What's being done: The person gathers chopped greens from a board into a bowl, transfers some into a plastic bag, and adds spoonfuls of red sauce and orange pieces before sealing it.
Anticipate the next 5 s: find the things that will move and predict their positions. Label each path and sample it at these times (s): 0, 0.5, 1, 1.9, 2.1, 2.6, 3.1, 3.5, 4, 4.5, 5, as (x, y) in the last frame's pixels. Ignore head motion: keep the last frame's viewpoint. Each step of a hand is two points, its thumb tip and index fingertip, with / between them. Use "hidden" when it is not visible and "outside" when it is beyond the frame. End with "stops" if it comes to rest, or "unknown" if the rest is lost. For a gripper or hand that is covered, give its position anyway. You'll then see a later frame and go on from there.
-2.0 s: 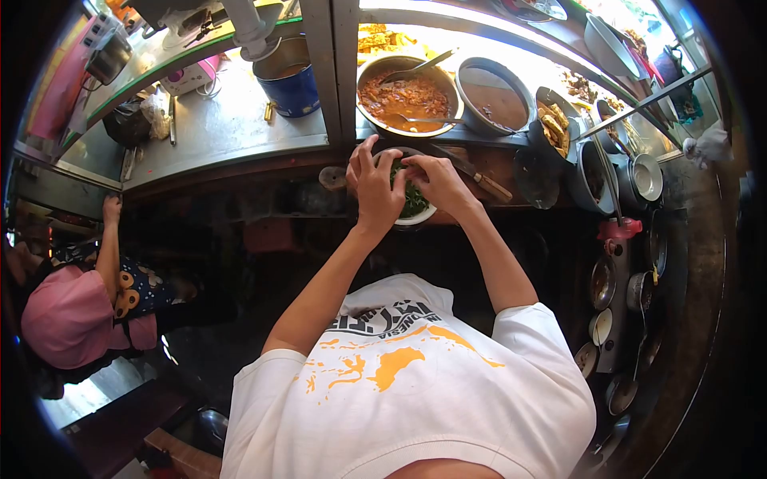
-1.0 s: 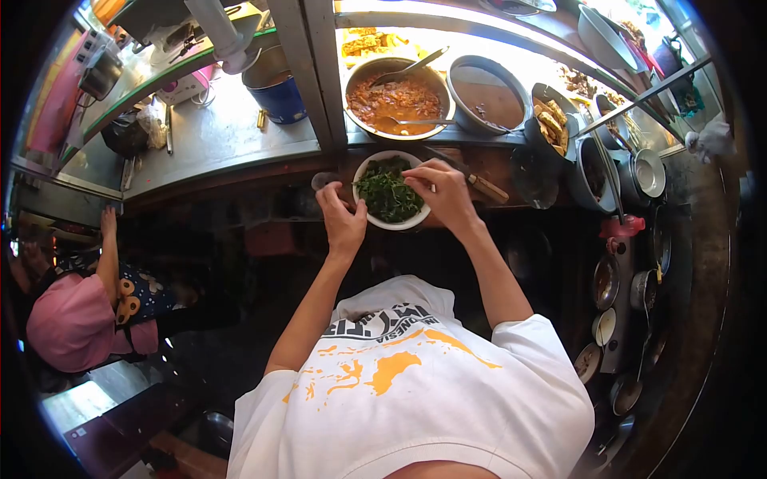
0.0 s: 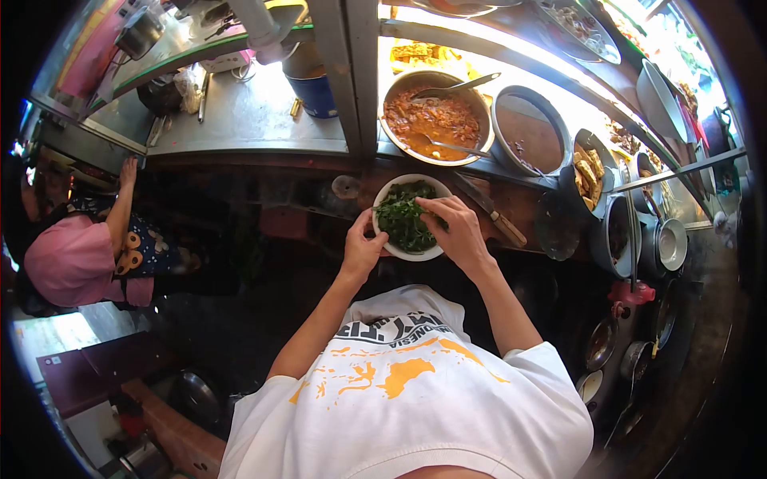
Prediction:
white bowl of chopped greens: (411, 217) (385, 220) (401, 217) (405, 213) stops
wooden-handled knife: (489, 210) (484, 210) (475, 188) stops
left hand: (387, 235)/(384, 209) (355, 242)/(352, 218) (374, 235)/(372, 212) (383, 233)/(390, 204) (381, 230)/(389, 203) (379, 221)/(385, 204) (376, 218)/(384, 208) (374, 215)/(380, 205) (390, 214)/(387, 206) (405, 207)/(401, 203) (390, 211)/(381, 204)
right hand: (424, 218)/(420, 205) (493, 226)/(495, 209) (436, 222)/(428, 193) (432, 217)/(428, 191) (426, 216)/(417, 185) (420, 231)/(411, 204) (413, 220)/(408, 203) (408, 211)/(412, 207) (418, 221)/(417, 205) (434, 211)/(437, 204) (424, 212)/(422, 197)

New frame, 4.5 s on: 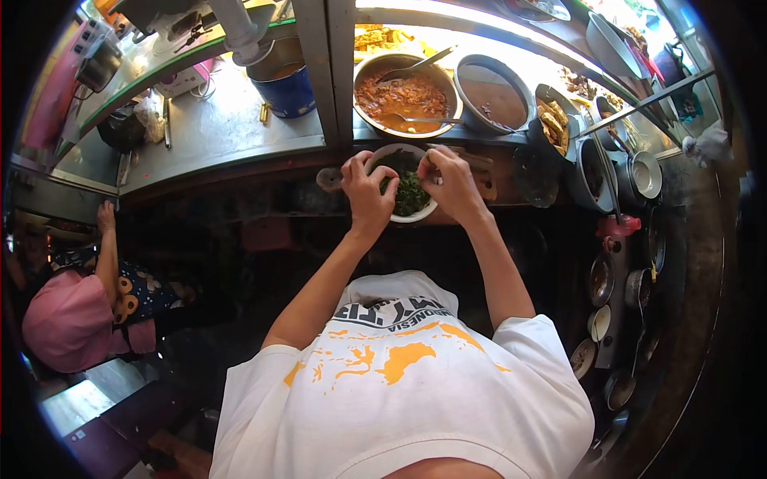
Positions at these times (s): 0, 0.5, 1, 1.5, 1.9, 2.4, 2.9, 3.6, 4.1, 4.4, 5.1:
white bowl of chopped greens: (401, 183) (401, 183) (401, 183) (401, 183) (399, 183) (431, 186) (471, 182) (424, 191) stops
left hand: (396, 182)/(392, 178) (383, 188)/(374, 183) (384, 191)/(389, 170) (363, 195)/(353, 173) (381, 206)/(370, 183) (399, 207)/(394, 175) (443, 202)/(433, 170) (405, 214)/(399, 190) (371, 217)/(359, 202) (427, 185)/(424, 175) (421, 187)/(423, 165)
right hand: (426, 179)/(429, 171) (416, 182)/(411, 169) (412, 177)/(411, 175) (419, 182)/(413, 173) (422, 185)/(415, 181) (469, 169)/(459, 162) (516, 157)/(509, 146) (479, 185)/(470, 176) (536, 225)/(529, 214) (546, 262)/(548, 255) (591, 213)/(595, 188)

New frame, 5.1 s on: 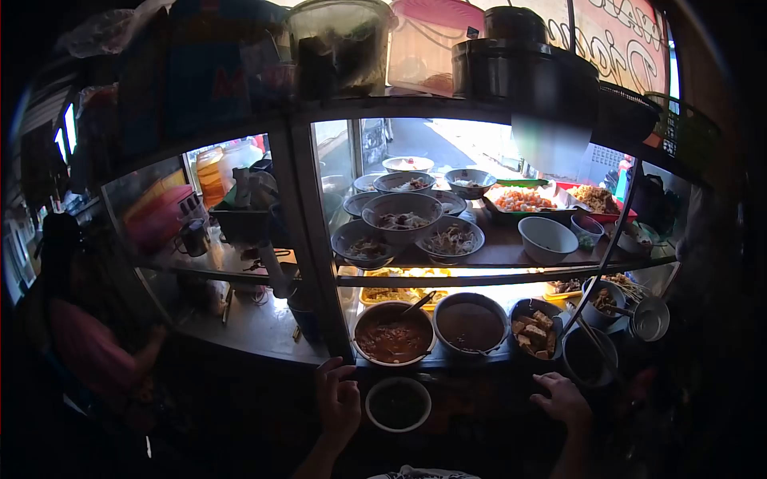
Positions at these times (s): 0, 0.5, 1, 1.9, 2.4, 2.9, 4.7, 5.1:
cream plastic colander basket: hidden hidden hidden hidden hidden hidden (596, 137) (391, 350)
left hand: (351, 382)/(351, 369) (429, 343)/(434, 328) (524, 293)/(527, 274) (519, 238)/(516, 213) (534, 104)/(520, 70) (531, 93)/(509, 62) (423, 340)/(399, 319) (357, 447)/(309, 415)
right hand: (532, 396)/(537, 373) (573, 382)/(572, 367) (644, 309)/(641, 296) (643, 275)/(640, 264) (658, 147)/(666, 138) (676, 114)/(674, 113) (697, 153)/(688, 105) (486, 331)/(471, 322)

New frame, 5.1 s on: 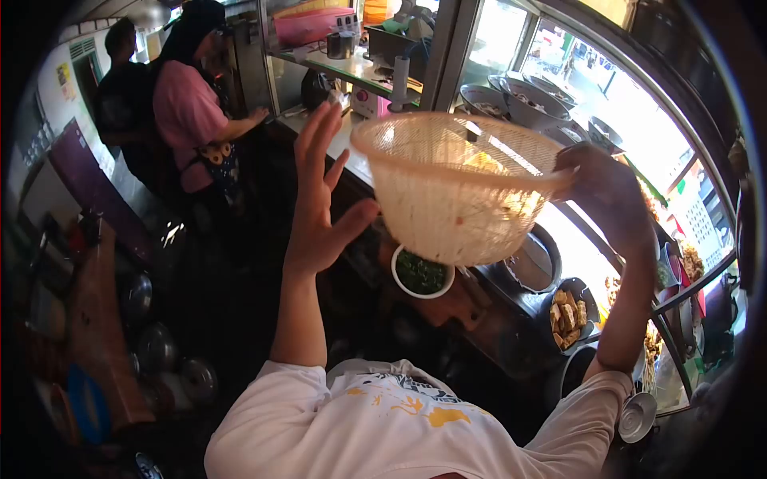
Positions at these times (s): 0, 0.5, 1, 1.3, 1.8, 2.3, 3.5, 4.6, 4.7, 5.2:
cream plastic colander basket: (458, 186) (336, 154) (360, 140) stops
red-printed packet of plastic bags: hidden hidden hidden hidden hidden hidden (406, 322) (460, 306) (459, 303) (468, 309)
left hand: (370, 196)/(356, 141) (321, 170)/(309, 163) (351, 157)/(343, 141) (348, 148)/(361, 137) unknown
right hand: (549, 190)/(541, 172) (384, 215)/(379, 192) (396, 225)/(398, 207) (363, 147)/(358, 140) unknown

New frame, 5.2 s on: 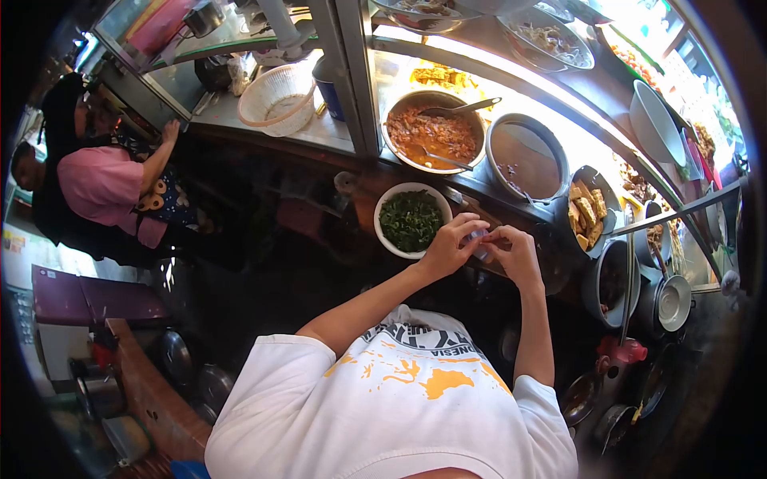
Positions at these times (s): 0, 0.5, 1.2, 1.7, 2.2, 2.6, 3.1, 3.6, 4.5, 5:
clear plastic bag: hidden hidden (528, 243) (487, 267) (362, 317) (248, 347) (190, 339) (153, 371) (128, 396) (152, 413)
left hand: (481, 242)/(484, 228) (473, 230)/(475, 224) (508, 232)/(505, 207) (480, 236)/(482, 239) (337, 291)/(339, 305) (210, 316)/(233, 331) (153, 325)/(168, 330) (132, 371)/(147, 374) (129, 405)/(130, 404) (157, 423)/(156, 420)
right hand: (488, 244)/(490, 241) (506, 232)/(509, 227) (557, 223)/(553, 223) (515, 250)/(512, 246) (351, 277)/(359, 284) (214, 328)/(230, 331) (159, 329)/(173, 327) (143, 366)/(143, 365) (119, 391)/(123, 393) (115, 372)/(112, 371)

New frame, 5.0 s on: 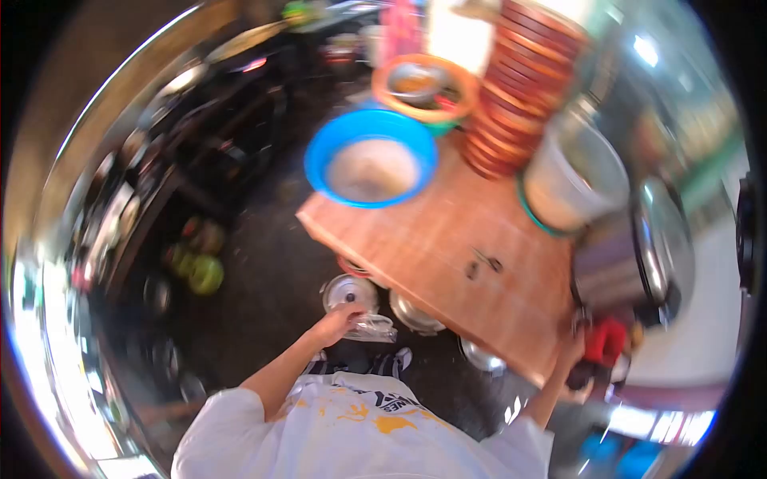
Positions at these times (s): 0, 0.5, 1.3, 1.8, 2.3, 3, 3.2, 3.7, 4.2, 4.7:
clear plastic bag: (372, 327) (217, 369) (120, 380) (100, 370) (95, 382) (102, 373) stops
clear jar of red sauce with spoon: (580, 323) (318, 307) (88, 358) (86, 374) stops
left hand: (360, 308)/(363, 313) (205, 361)/(209, 363) (121, 388)/(120, 386) (101, 377)/(101, 376) (97, 387)/(96, 385) (100, 380)/(100, 385) (114, 383)/(111, 393) (101, 380)/(102, 391) (99, 378)/(101, 383) (97, 377)/(99, 382)
right hand: (569, 328)/(581, 323) (315, 326)/(320, 321) (90, 351)/(90, 349) (87, 367)/(87, 367) (90, 376)/(90, 376) stops

